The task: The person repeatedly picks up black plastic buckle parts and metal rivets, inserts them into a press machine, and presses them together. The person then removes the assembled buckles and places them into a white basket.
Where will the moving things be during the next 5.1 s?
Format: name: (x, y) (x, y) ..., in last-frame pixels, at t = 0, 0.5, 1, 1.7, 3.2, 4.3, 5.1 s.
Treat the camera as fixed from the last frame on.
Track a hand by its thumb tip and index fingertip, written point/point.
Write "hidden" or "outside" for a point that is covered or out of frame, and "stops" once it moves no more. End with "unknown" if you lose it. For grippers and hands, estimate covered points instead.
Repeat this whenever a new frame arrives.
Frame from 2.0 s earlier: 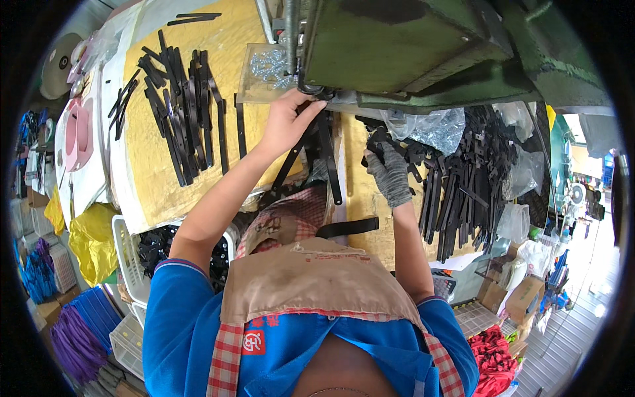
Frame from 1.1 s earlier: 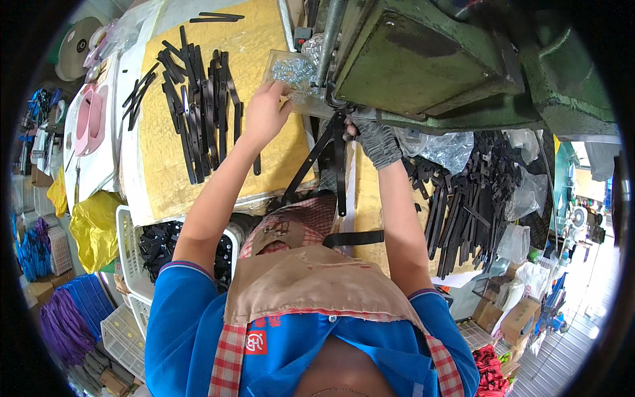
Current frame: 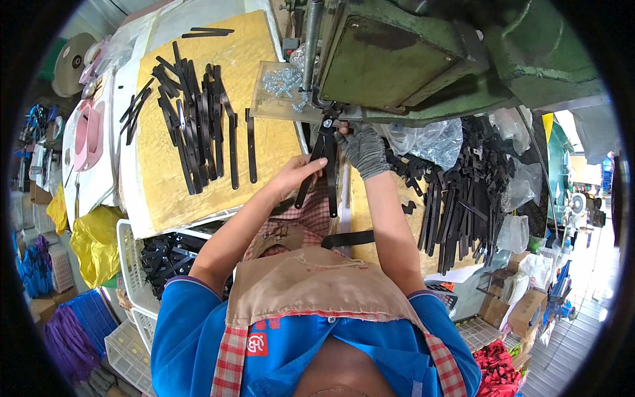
black metal strip with bent end: (251, 146) (251, 146) (251, 139) (268, 157) (313, 169) stops
flat black metal strip: hidden hidden hidden (427, 199) (329, 171) stops
black webbing strap: (350, 238) (350, 238) (355, 228) (352, 234) (338, 236) (307, 289) (329, 301)
left hand: (325, 160)/(319, 167) (322, 160)/(327, 173) (254, 145)/(244, 139) (269, 132)/(269, 139) (326, 83)/(323, 73) (319, 62)/(312, 55) (317, 58)/(310, 52)
right hand: (357, 122)/(349, 120) (366, 154)/(359, 145) (373, 224)/(377, 217) (417, 209)/(426, 205) (373, 228)/(373, 211) (334, 281)/(331, 278) (367, 303)/(375, 304)

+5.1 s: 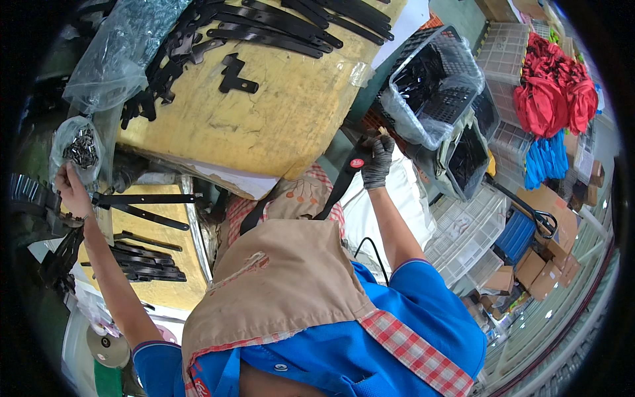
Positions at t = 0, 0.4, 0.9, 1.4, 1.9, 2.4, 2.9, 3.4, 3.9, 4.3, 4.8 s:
black metal strip with bent end: (149, 215) (149, 215) (149, 215) (149, 215) (149, 215) (149, 215) (149, 215) (149, 215) (149, 215) (147, 216) (141, 233)
flat black metal strip: (147, 198) (147, 198) (147, 198) (147, 198) (147, 198) (147, 198) (147, 198) (147, 198) (147, 198) (148, 201) (139, 216)
small black metal bracket: hidden hidden (237, 70) (175, 115) (127, 147) (113, 155) (106, 185) (101, 205) (113, 173) (121, 156) (97, 200)
black webbing strap: (344, 179) (325, 181) hidden hidden hidden hidden hidden hidden hidden hidden hidden
left hand: (68, 165)/(67, 166) (65, 183)/(62, 179) (101, 215)/(101, 212) (99, 207)/(97, 204) (106, 188)/(102, 186) (105, 197)/(100, 201) (115, 215)/(107, 219) (128, 228)/(145, 227) (132, 221)/(136, 207) (149, 189)/(165, 179) (142, 207)/(154, 191)
right hand: (372, 140)/(381, 131) (402, 119)/(407, 115) (247, 84)/(242, 69) (170, 103)/(167, 94) (120, 142)/(116, 136) (104, 163)/(95, 155) (111, 183)/(115, 174) (121, 214)/(120, 205) (122, 176)/(116, 163) (115, 132)/(116, 138) (132, 108)/(135, 118)

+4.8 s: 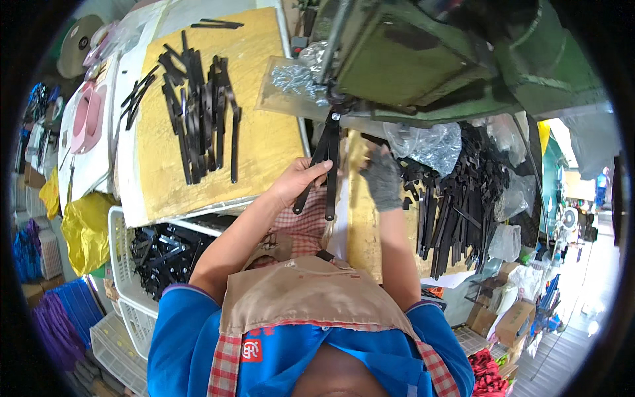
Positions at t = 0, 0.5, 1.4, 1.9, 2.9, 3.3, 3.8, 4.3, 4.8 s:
black metal strip with bent end: (235, 145) (235, 142) (309, 165) (318, 163) (318, 163) (318, 163) (318, 163) (318, 163) (315, 168)
flat black metal strip: hidden (429, 217) (347, 170) (329, 169) stops
small black metal bracket: hidden hidden hidden hidden (382, 174) (376, 170) (338, 122) (340, 128) (336, 131)
left hand: (326, 165)/(334, 174) (243, 136)/(228, 130) (327, 128)/(322, 140) (334, 80)/(330, 78) (327, 117)/(328, 117) (337, 127)/(331, 121) (290, 135)/(295, 135) (337, 124)/(330, 116) (323, 172)/(332, 181)
right hand: (386, 150)/(370, 146) (423, 213)/(431, 212) (345, 160)/(345, 162) (343, 162)/(347, 160) (375, 178)/(384, 175) (372, 175)/(377, 171) (333, 111)/(340, 110) (358, 116)/(350, 116) (363, 125)/(354, 123)

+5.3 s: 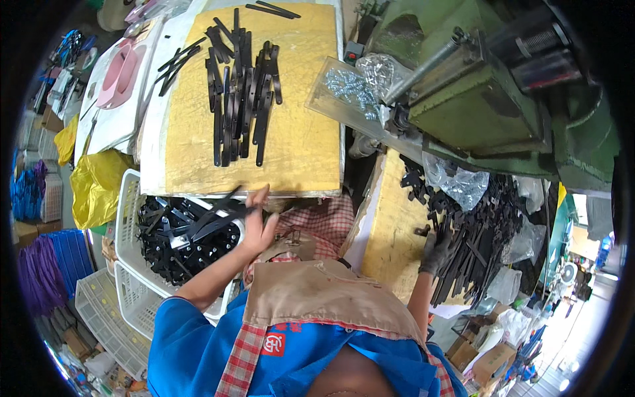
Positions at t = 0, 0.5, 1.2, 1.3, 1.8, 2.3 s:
black metal strip with bent end: (245, 129) (247, 108) (349, 169) (347, 168) stops
flat black metal strip: hidden (437, 236) (393, 201) (386, 196) (361, 179) (360, 179)
black metal strip with bent end: (263, 134) (253, 144) (288, 134) stops
left hand: (275, 212)/(268, 188) (264, 119)/(258, 117) (370, 150)/(364, 165) (372, 148)/(364, 162) (386, 101)/(381, 97) (367, 114)/(369, 111)
right hand: (438, 234)/(448, 233) (434, 237)/(437, 235) (400, 190)/(402, 189) (392, 181)/(393, 181) (373, 171)/(378, 168) (393, 228)/(406, 212)

